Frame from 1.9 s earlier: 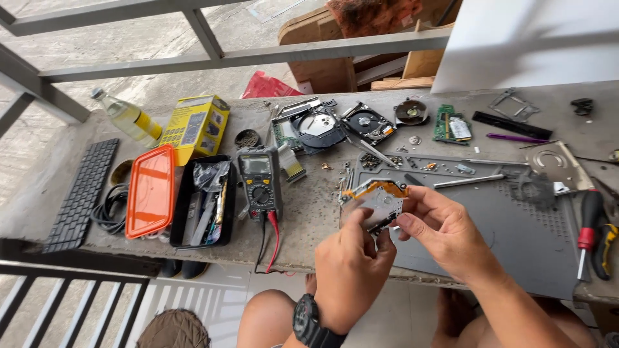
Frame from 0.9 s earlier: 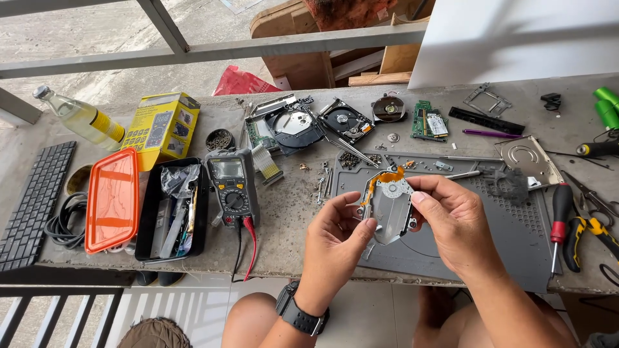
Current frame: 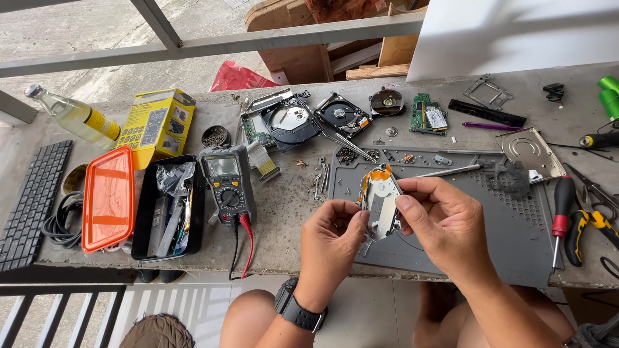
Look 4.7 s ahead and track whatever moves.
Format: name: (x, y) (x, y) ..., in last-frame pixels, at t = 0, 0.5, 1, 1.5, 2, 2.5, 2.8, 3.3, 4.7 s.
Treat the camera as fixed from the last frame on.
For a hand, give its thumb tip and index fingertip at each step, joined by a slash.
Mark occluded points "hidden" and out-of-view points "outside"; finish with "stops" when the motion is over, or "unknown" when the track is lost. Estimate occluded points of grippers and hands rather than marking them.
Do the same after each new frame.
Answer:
left hand: (365, 213)/(362, 214) (360, 212)/(360, 212) (353, 210)/(353, 209) (358, 214)/(349, 203) (357, 215)/(339, 195) (357, 214)/(338, 195) (359, 216)/(339, 194) (357, 216)/(338, 196) (351, 214)/(333, 195)
right hand: (401, 200)/(397, 189) (405, 199)/(401, 187) (407, 194)/(402, 185) (408, 194)/(402, 181) (412, 193)/(407, 182) stops

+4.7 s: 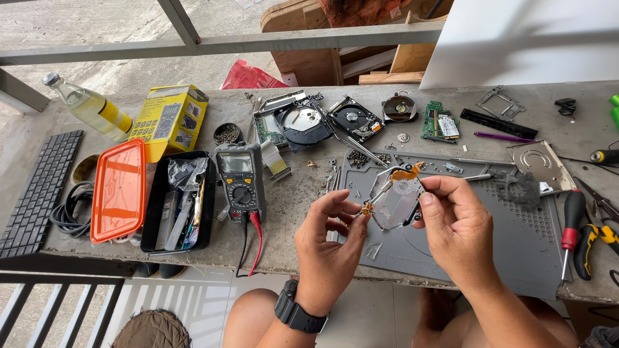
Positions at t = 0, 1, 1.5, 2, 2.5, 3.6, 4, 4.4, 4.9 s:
metal optical drive mechanism with orange ribbon cable: (397, 198) (394, 199) (394, 199) (394, 200) (394, 199) (395, 200) (395, 200) (394, 199) (381, 190)
left hand: (364, 216)/(348, 196) (361, 214)/(345, 194) (357, 211)/(344, 192) (355, 209)/(343, 192) (356, 210)/(345, 192) (359, 211)/(348, 192) (360, 211)/(351, 192) (362, 208)/(351, 188) (366, 207)/(360, 188)
right hand: (425, 197)/(423, 186) (423, 198)/(420, 188) (423, 198)/(420, 188) (423, 198)/(420, 188) (424, 198)/(421, 187) (425, 198)/(421, 187) (424, 198)/(421, 187) (422, 198)/(419, 188) (405, 208)/(409, 201)

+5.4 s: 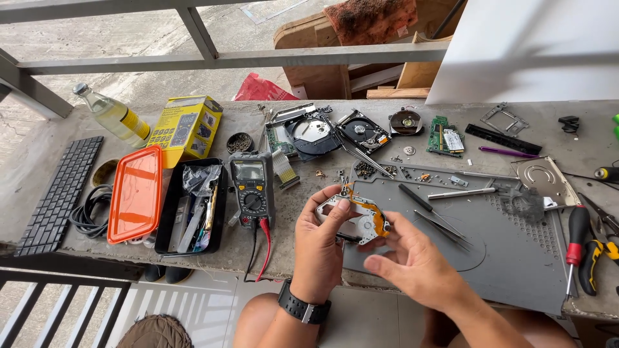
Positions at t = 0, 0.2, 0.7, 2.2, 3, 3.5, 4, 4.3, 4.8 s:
metal optical drive mechanism with orange ribbon cable: (354, 217) (367, 224) (373, 230) (362, 229) (363, 230) (363, 230) (363, 229) (363, 229) (352, 217)
left hand: (345, 202)/(339, 189) (362, 211)/(356, 201) (377, 222)/(370, 207) (363, 208)/(361, 201) (365, 211)/(360, 203) (362, 211)/(360, 201) (362, 212)/(360, 200) (362, 212)/(361, 200) (347, 203)/(344, 198)
right hand: (368, 259)/(365, 221) (388, 234)/(385, 210) (386, 229)/(385, 218) (389, 238)/(383, 224) (392, 239)/(381, 225) (392, 239)/(383, 224) (393, 238)/(384, 224) (394, 238)/(385, 224) (389, 233)/(386, 226)

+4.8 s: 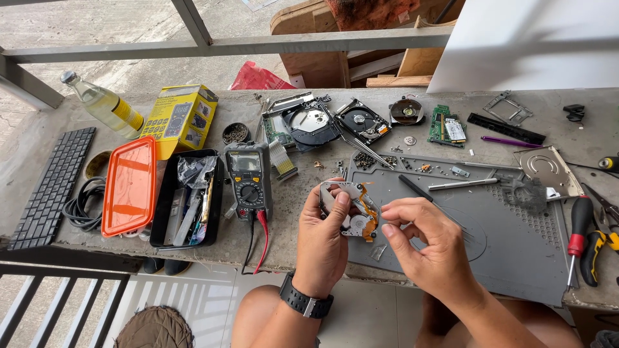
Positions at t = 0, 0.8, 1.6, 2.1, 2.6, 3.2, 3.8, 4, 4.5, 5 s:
metal optical drive mechanism with orange ribbon cable: (350, 210) (359, 211) (367, 212) (364, 213) (374, 219) (371, 215) (363, 212) (367, 213) stops
left hand: (345, 195)/(342, 190) (354, 197)/(355, 195) (361, 201)/(367, 197) (345, 197)/(356, 187) (368, 203)/(375, 193) (357, 197)/(362, 186) (348, 195)/(356, 186) (353, 196)/(361, 186) (359, 200)/(362, 186) (357, 198)/(367, 186)
right hand: (389, 225)/(385, 219) (385, 219)/(384, 209) (393, 213)/(396, 211) (384, 219)/(388, 218) (401, 210)/(406, 189) (403, 214)/(398, 211) (400, 223)/(391, 206) (392, 220)/(392, 207) (388, 219)/(392, 207) (396, 219)/(395, 203)

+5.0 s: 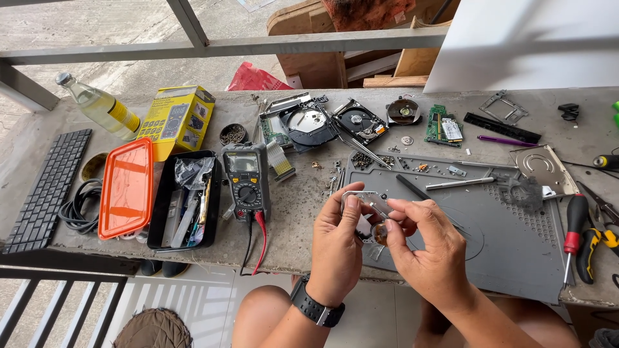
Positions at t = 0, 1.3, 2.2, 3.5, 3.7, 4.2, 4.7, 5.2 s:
metal optical drive mechanism with orange ribbon cable: (368, 215) (362, 209) (360, 208) (368, 195) stops
left hand: (355, 198)/(364, 186) (355, 199)/(352, 192) (354, 198)/(352, 186) (370, 206)/(374, 195) (371, 206)/(375, 194) (372, 207)/(375, 196) (373, 207)/(375, 198) (378, 209)/(378, 202)
right hand: (393, 219)/(392, 203) (384, 223)/(385, 214) (387, 220)/(384, 215) (388, 221)/(393, 217) (390, 220)/(395, 217) (392, 219)/(397, 217) (391, 221)/(396, 215) (396, 218)/(387, 203)

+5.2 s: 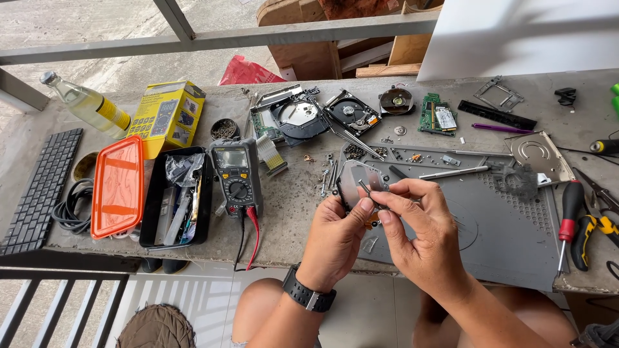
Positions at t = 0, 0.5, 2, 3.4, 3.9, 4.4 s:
metal optical drive mechanism with orange ribbon cable: (361, 189) (359, 188) (358, 189) (378, 201) stops
left hand: (369, 201)/(369, 194) (368, 201)/(370, 193) (372, 198)/(375, 198) (390, 212)/(390, 216) stops
right hand: (386, 210)/(376, 195) (378, 214)/(374, 190) (372, 219)/(369, 187) (391, 204)/(395, 200) stops

